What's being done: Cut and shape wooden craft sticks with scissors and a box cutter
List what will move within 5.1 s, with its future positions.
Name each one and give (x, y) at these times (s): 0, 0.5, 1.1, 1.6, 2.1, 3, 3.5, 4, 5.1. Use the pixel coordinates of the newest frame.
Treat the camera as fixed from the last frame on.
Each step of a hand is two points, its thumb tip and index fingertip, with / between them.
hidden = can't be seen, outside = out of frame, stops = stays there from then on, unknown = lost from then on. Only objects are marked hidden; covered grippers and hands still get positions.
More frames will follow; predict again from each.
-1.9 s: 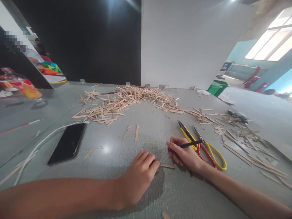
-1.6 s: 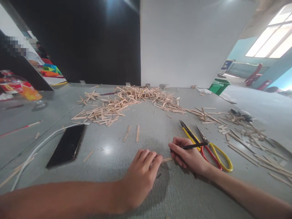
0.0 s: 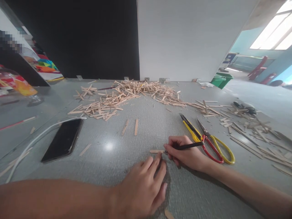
black pen: (186, 147) (186, 146) (186, 147) (185, 146) (190, 135) (186, 146) stops
right hand: (162, 147)/(172, 155) (163, 147)/(172, 154) (163, 147)/(172, 155) (162, 148)/(173, 156) (170, 130)/(174, 140) (161, 147)/(172, 154) (162, 147)/(172, 155) (162, 147)/(172, 155) (162, 148)/(173, 157)

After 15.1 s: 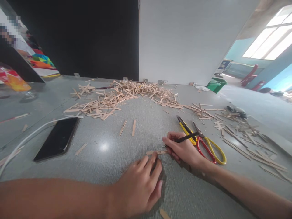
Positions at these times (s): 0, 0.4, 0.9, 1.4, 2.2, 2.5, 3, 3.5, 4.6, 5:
black pen: (183, 139) (148, 131) stops
yellow box cutter: (187, 130) (187, 130) (185, 131) (187, 137) (190, 145) (190, 149) (190, 150) (190, 152) (193, 161) (194, 162)
left hand: (160, 182)/(161, 162) (162, 181)/(165, 160) (156, 180)/(163, 158) (155, 179)/(162, 158) (159, 180)/(164, 158) (159, 179)/(166, 158) (160, 178)/(166, 159) (159, 178)/(167, 158) (163, 191)/(170, 164) (162, 189)/(170, 164)
right hand: (162, 138)/(169, 147) (172, 133)/(166, 121) (191, 127)/(175, 124) (185, 123)/(183, 124) (163, 142)/(165, 149) (162, 145)/(166, 152) (161, 146)/(164, 152) (161, 146)/(165, 154) (162, 150)/(173, 159) (163, 151)/(174, 159)

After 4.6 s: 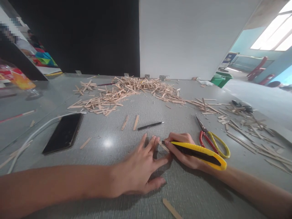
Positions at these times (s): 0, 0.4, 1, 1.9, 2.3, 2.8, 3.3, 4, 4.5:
left hand: (165, 182)/(172, 157) (164, 180)/(172, 157) (164, 182)/(174, 154) (165, 184)/(171, 155) (165, 182)/(169, 156) (164, 180)/(173, 153) (164, 182)/(170, 152) (164, 181)/(170, 153) (164, 181)/(173, 155)
right hand: (164, 143)/(175, 152) (165, 144)/(176, 152) (166, 141)/(174, 149) (164, 141)/(168, 148) (164, 142)/(174, 149) (165, 143)/(176, 151) (164, 142)/(166, 146) (163, 140)/(169, 148) (163, 140)/(170, 148)

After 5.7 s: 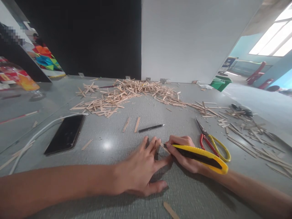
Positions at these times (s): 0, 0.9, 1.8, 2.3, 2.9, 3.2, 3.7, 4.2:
yellow box cutter: (197, 156) (194, 150) (193, 151) (193, 151) (194, 152) (194, 151) stops
right hand: (165, 145)/(176, 153) (165, 142)/(169, 150) (164, 142)/(169, 150) (164, 141)/(168, 150) (164, 141)/(171, 151) (164, 142)/(173, 151) (165, 142)/(174, 152) (165, 140)/(171, 149)

